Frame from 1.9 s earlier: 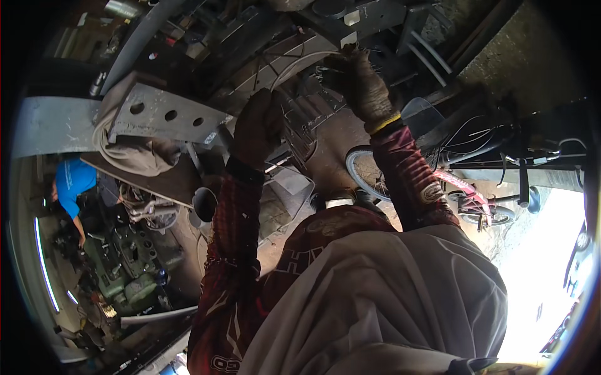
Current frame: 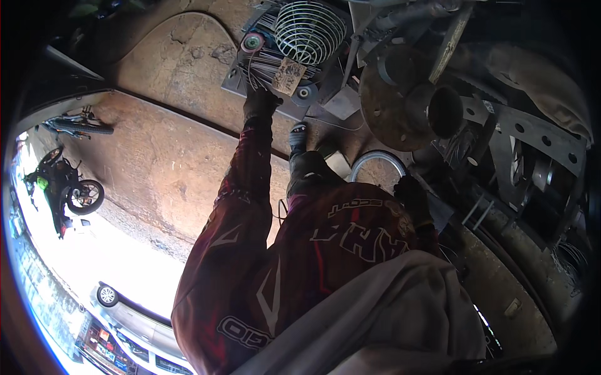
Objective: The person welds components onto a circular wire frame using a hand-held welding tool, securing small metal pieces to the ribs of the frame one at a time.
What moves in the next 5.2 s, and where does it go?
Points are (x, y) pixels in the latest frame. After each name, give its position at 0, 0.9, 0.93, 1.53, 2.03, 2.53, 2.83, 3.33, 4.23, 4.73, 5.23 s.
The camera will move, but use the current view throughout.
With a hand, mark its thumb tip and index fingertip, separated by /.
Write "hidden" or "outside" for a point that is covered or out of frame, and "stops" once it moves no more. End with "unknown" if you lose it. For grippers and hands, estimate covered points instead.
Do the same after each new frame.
thin metal rod: hidden hidden hidden hidden hidden hidden (237, 71) (383, 110) (377, 110) (375, 120) (380, 123)
left hand: (278, 102)/(270, 99) (264, 88)/(267, 85) (265, 89)/(268, 85) (291, 108)/(285, 102) (265, 63)/(265, 61) (247, 60)/(245, 60) (212, 85)/(213, 84) (339, 162)/(347, 155) (355, 146)/(358, 138) (349, 160)/(354, 160) (347, 138)/(357, 134)
right hand: (397, 194)/(398, 189) (395, 194)/(396, 189) (395, 194)/(396, 189) (392, 217)/(399, 205) (393, 208)/(394, 209) (393, 204)/(391, 211) (386, 210)/(386, 211) (398, 182)/(398, 170) (386, 150)/(370, 158) (359, 147)/(350, 137) (361, 141)/(350, 149)

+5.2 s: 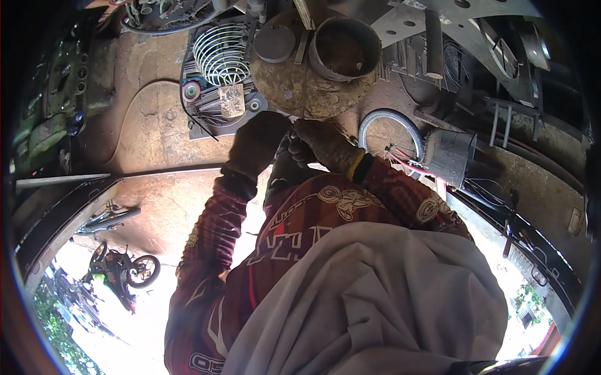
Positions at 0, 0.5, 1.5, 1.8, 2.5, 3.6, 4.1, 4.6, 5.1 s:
thin metal rod: (305, 99) (304, 97) (313, 92) (318, 90) (350, 112) hidden hidden hidden (354, 89)
left hand: (280, 133)/(287, 123) (295, 132)/(304, 122) (329, 120)/(330, 132) (346, 134)/(338, 129) (342, 109)/(361, 70) (344, 105)/(349, 67) (346, 103)/(349, 65) (350, 103)/(348, 66) (354, 89)/(359, 64)
right hand: (296, 128)/(293, 139) (296, 131)/(291, 143) (328, 130)/(332, 139) (349, 115)/(354, 125) (365, 126)/(362, 114) (394, 64)/(393, 48) (415, 89)/(410, 56) (387, 57)/(384, 38) (362, 93)/(359, 93)

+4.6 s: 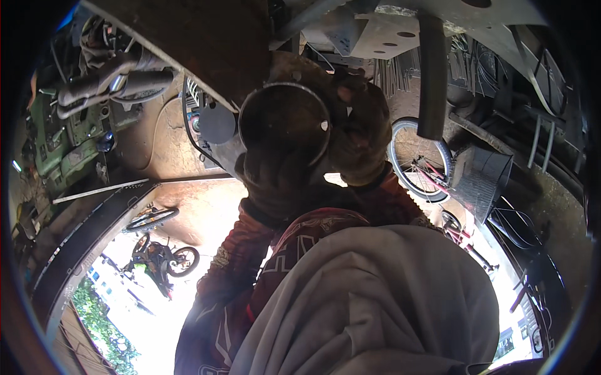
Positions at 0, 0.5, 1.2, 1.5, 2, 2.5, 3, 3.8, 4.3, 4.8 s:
thin metal rod: hidden (325, 150) (309, 195) (311, 186) (290, 171) (287, 168) (283, 178) hidden hidden hidden
left hand: (324, 164)/(307, 130) (320, 157)/(310, 137) (267, 213)/(270, 196) (277, 164)/(289, 161) (276, 151)/(269, 131) (271, 138)/(267, 123) (279, 177)/(262, 140) (290, 171)/(303, 141) (303, 170)/(304, 146) (304, 167)/(301, 146)
right hand: (343, 126)/(347, 83) (342, 146)/(342, 143) (361, 186)/(354, 162) (336, 200)/(327, 186) (319, 178)/(308, 168) (312, 172)/(300, 169) (311, 169)/(301, 170) (342, 203)/(374, 155) (364, 146)/(389, 92) (362, 167)/(359, 121)

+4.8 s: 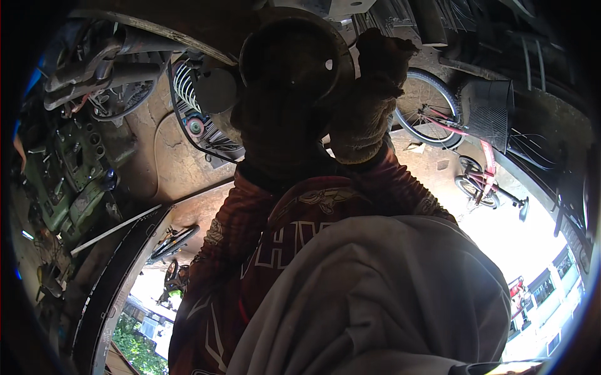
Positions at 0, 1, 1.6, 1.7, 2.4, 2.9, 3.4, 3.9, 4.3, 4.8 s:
thin metal rod: hidden hidden hidden hidden hidden (327, 103) (319, 103) (335, 115) (310, 136) (301, 176)
left hand: (318, 121)/(310, 94) (306, 108)/(300, 87) (306, 107)/(299, 89) (306, 107)/(298, 89) (300, 112)/(306, 99) (307, 106)/(273, 86) (303, 136)/(301, 127) (320, 134)/(321, 127) (276, 145)/(270, 131) (262, 168)/(270, 151)
right hand: (381, 94)/(361, 58) (402, 64)/outside (420, 68)/(381, 8) (418, 70)/(382, 9) (406, 57)/outside (339, 83)/(346, 62) (336, 80)/(351, 68) (342, 97)/(352, 86) (339, 104)/(342, 108) (313, 150)/(313, 144)

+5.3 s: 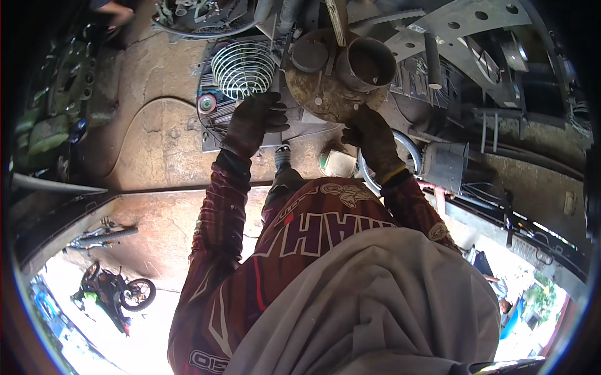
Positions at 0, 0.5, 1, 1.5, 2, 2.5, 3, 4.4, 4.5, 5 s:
thin metal rod: (315, 132) (322, 130) (281, 104) (290, 88) (309, 110) (263, 116) (258, 117) hidden hidden hidden
left hand: (266, 99)/(278, 97) (277, 78)/(294, 78) (259, 86)/(268, 80) (277, 73)/(286, 78) (287, 72)/(296, 82) (285, 67)/(291, 82) (280, 70)/(288, 82) (268, 62)/(295, 54) (268, 60)/(294, 55) (279, 44)/(297, 44)
right hand: (360, 115)/(354, 114) (366, 120)/(358, 119) (378, 151)/(369, 148) (357, 159)/(352, 151) (335, 133)/(335, 126) (323, 123)/(337, 106) (285, 82)/(307, 48) (286, 78)/(303, 48) (286, 77)/(302, 47) (292, 57)/(300, 44)

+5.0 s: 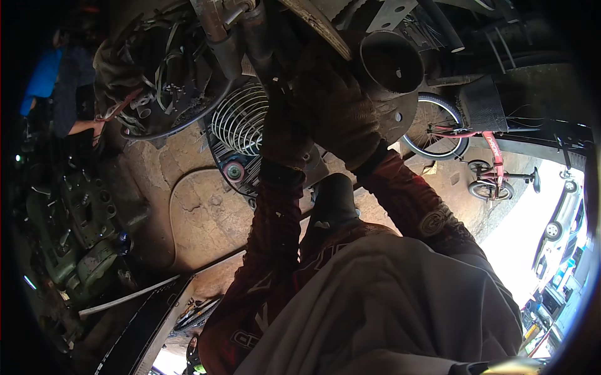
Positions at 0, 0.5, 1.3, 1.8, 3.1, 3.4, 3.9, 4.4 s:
thin metal rod: hidden hidden (331, 132) (376, 105) (332, 120) (311, 177) (307, 179) (333, 158)
left hand: (275, 88)/(294, 78) (276, 86)/(290, 77) (291, 106)/(293, 109) (294, 141)/(299, 130) (299, 113)/(306, 120) (299, 113)/(305, 118) (298, 113)/(305, 116) (299, 118)/(308, 107)
right hand: (302, 100)/(301, 81) (299, 100)/(303, 70) (351, 155)/(364, 118) (354, 148)/(343, 132) (361, 163)/(356, 142) (359, 154)/(355, 131) (323, 132)/(323, 80) (319, 127)/(315, 74)

